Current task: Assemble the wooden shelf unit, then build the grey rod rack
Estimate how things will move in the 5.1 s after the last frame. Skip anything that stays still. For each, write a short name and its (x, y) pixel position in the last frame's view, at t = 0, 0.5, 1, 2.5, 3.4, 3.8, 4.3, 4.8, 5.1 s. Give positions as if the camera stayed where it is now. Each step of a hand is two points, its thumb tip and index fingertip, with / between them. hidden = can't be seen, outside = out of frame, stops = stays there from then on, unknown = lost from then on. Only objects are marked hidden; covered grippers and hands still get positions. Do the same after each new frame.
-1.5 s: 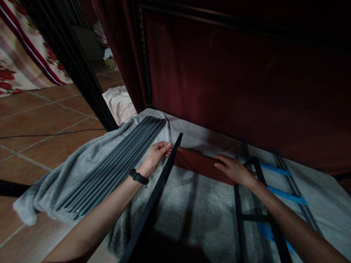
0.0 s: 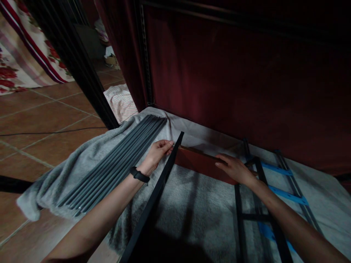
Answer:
small metal screw: hidden hidden hidden hidden hidden (145, 183) (146, 179) (146, 175) (136, 168)
left hand: (175, 143)/(174, 146) (176, 145)/(175, 145) (175, 144)/(174, 142) (177, 147)/(175, 147) (170, 148)/(171, 146) (156, 162)/(157, 162) (148, 180)/(150, 176) (147, 183)/(146, 182) (135, 167)/(130, 163)
right hand: (217, 163)/(213, 158) (217, 163)/(212, 158) (217, 163)/(212, 158) (217, 164)/(213, 158) (214, 164)/(210, 158) (215, 165)/(211, 151) (229, 172)/(225, 155) (266, 193)/(259, 176) (305, 214)/(291, 199)

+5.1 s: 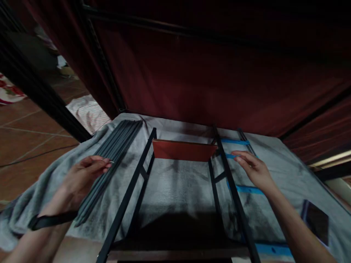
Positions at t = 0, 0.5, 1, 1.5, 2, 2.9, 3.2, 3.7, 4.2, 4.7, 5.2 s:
reddish-brown wooden shelf board: (184, 150) (184, 150) (182, 147) (179, 148) stops
small metal screw: (111, 162) (234, 162) (229, 151) (227, 147) (228, 146) (225, 143) (225, 144) hidden hidden hidden hidden
left hand: (111, 163)/(106, 162) (233, 159)/(220, 156) (211, 146)/(213, 138) (214, 147)/(219, 141) (214, 148)/(223, 142) (213, 148)/(221, 142) (214, 147)/(218, 142) (214, 148)/(215, 149) (214, 147)/(215, 148) (213, 147)/(218, 138) (214, 148)/(221, 141)
right hand: (237, 160)/(231, 154) (228, 168)/(222, 157) unknown

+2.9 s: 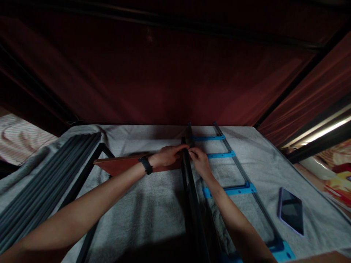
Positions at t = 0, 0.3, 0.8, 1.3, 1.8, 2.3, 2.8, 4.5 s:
left hand: (179, 157)/(188, 148) (179, 156)/(185, 149) (180, 156)/(183, 156) (180, 156)/(183, 156) (179, 156)/(184, 144) (180, 157)/(188, 146) stops

